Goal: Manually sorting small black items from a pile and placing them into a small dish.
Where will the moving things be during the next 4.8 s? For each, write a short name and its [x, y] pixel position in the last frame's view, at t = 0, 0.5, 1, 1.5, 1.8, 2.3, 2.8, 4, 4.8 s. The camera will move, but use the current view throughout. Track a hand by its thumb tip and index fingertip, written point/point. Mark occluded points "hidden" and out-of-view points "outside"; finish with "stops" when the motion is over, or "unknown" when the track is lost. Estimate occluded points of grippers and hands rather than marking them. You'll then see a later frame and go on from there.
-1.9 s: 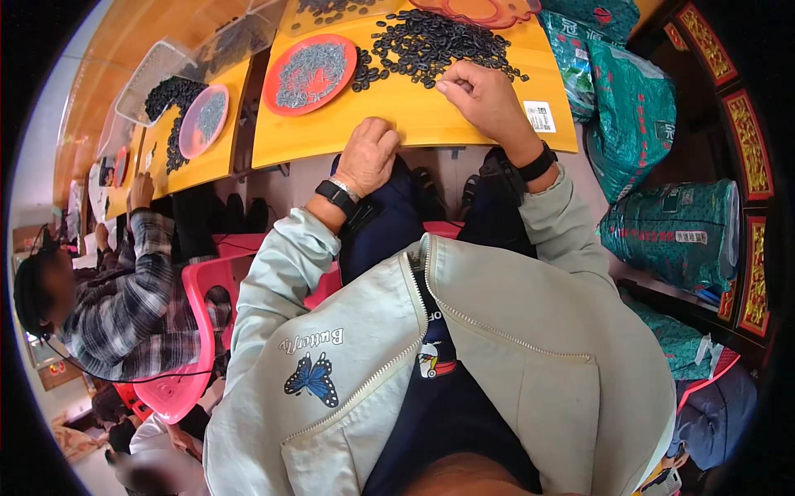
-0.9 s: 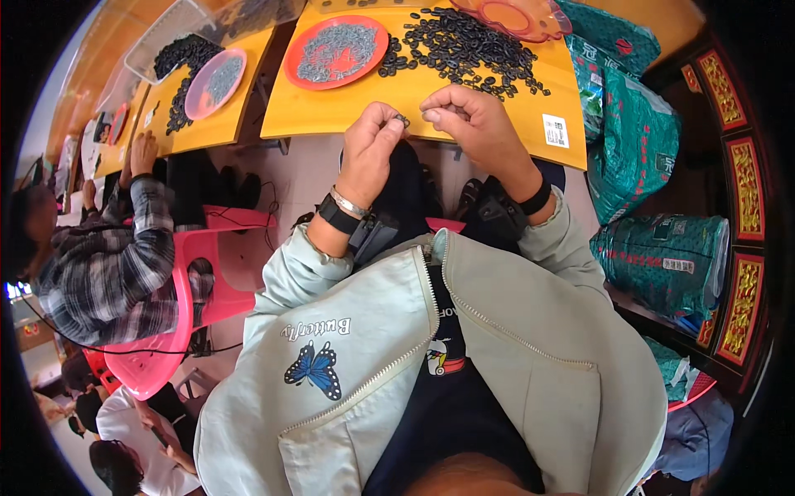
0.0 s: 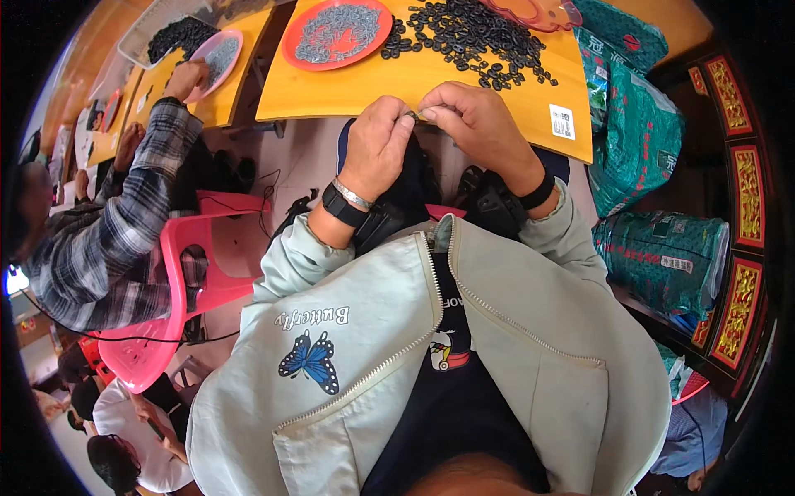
small black plastic insert: [411, 115] [413, 114] [413, 116] [407, 111] [401, 109] [409, 109] [409, 112] [391, 107] [392, 97]
left hand: [409, 120]/[403, 119] [411, 120]/[406, 118] [412, 122]/[408, 120] [401, 114]/[400, 117] [394, 111]/[395, 116] [405, 117]/[405, 117] [406, 117]/[408, 121] [394, 111]/[394, 112] [392, 102]/[390, 103]
right hand: [433, 111]/[431, 108] [437, 109]/[435, 105] [429, 113]/[430, 109] [421, 112]/[414, 107] [415, 118]/[410, 114] [420, 114]/[421, 116] [423, 111]/[421, 110] [414, 73]/[409, 69] [376, 27]/[372, 23]

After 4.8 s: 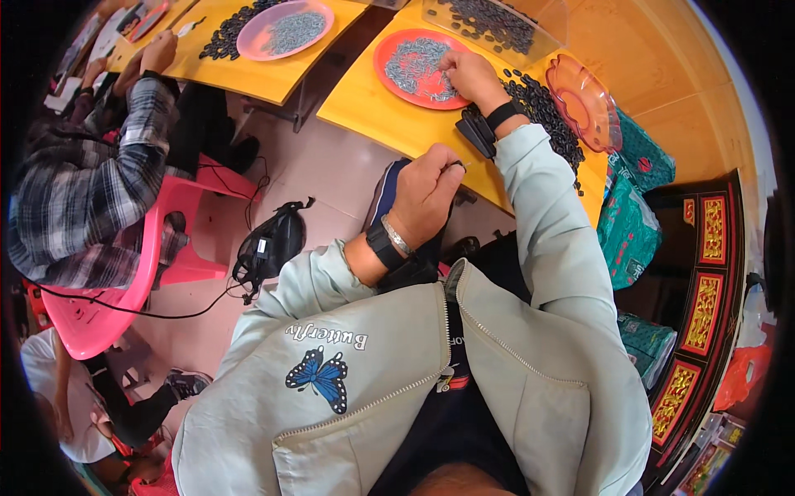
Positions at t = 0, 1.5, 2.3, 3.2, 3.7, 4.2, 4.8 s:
small black plastic insert: [458, 165] hidden [437, 159] [437, 168] [437, 167] [437, 159] [436, 154]
right hand: [446, 70]/[444, 65] [483, 116]/[482, 113] [481, 114]/[483, 112] [473, 109]/[482, 110] [484, 116]/[496, 117] [486, 113]/[495, 116] [494, 110]/[488, 100]

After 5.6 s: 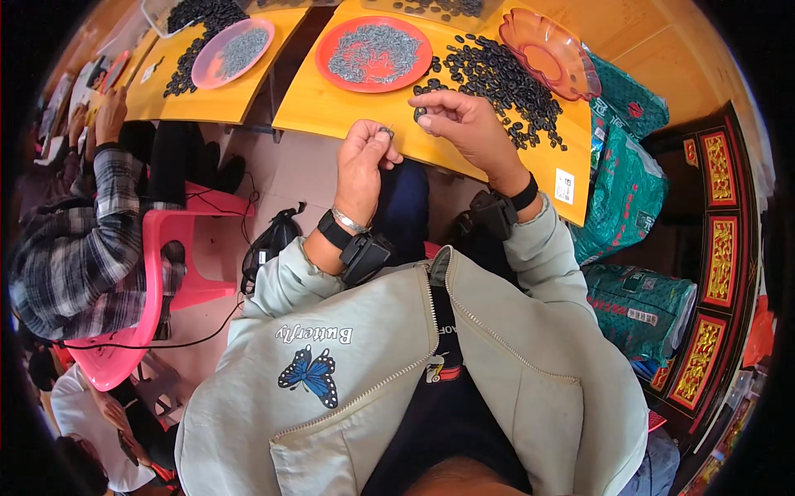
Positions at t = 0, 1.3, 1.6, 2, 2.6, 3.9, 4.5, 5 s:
black oval plastic shell: [420, 113] [397, 134] [399, 130] [399, 131] [399, 132] [413, 129] [403, 132] [402, 131]
right hand: [422, 123]/[412, 105] [405, 138]/[395, 128] [408, 133]/[396, 122] [409, 133]/[395, 121] [408, 134]/[401, 129] [425, 128]/[403, 116] [416, 131]/[405, 125] [417, 134]/[404, 125]

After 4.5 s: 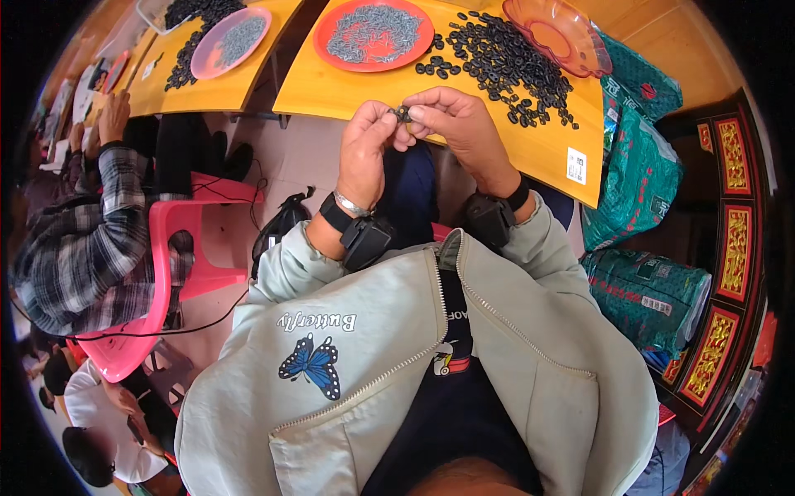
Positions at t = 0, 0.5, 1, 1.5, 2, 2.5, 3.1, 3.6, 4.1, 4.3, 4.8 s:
black oval plastic shell: [405, 113] [404, 112] [416, 105] [408, 117] [400, 120] [413, 124] [417, 126] [418, 122] [421, 124] [422, 125] [425, 145]
left hand: [388, 114]/[395, 121] [388, 112]/[397, 119] [399, 120]/[398, 129] [397, 125]/[398, 133] [392, 125]/[397, 135] [405, 134]/[404, 140] [411, 138]/[404, 121] [409, 129]/[412, 139] [411, 132]/[409, 130] [414, 134]/[409, 121] [424, 153]/[416, 142]
right hand: [418, 111]/[407, 105] [419, 114]/[406, 105] [429, 109]/[416, 98] [421, 120]/[408, 108] [408, 132]/[400, 115] [420, 142]/[410, 116] [427, 144]/[414, 118] [428, 137]/[414, 114] [428, 144]/[417, 114] [431, 147]/[419, 116] [435, 163]/[422, 136]

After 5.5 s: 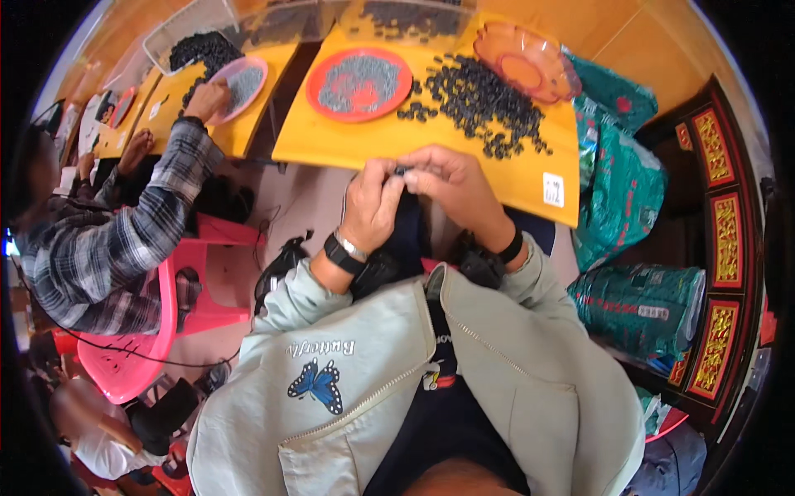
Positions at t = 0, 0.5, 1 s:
left hand: [396, 179]/[391, 170] [399, 183]/[394, 177] [414, 184]/[413, 181]
right hand: [410, 178]/[400, 165] [412, 176]/[402, 166] outside

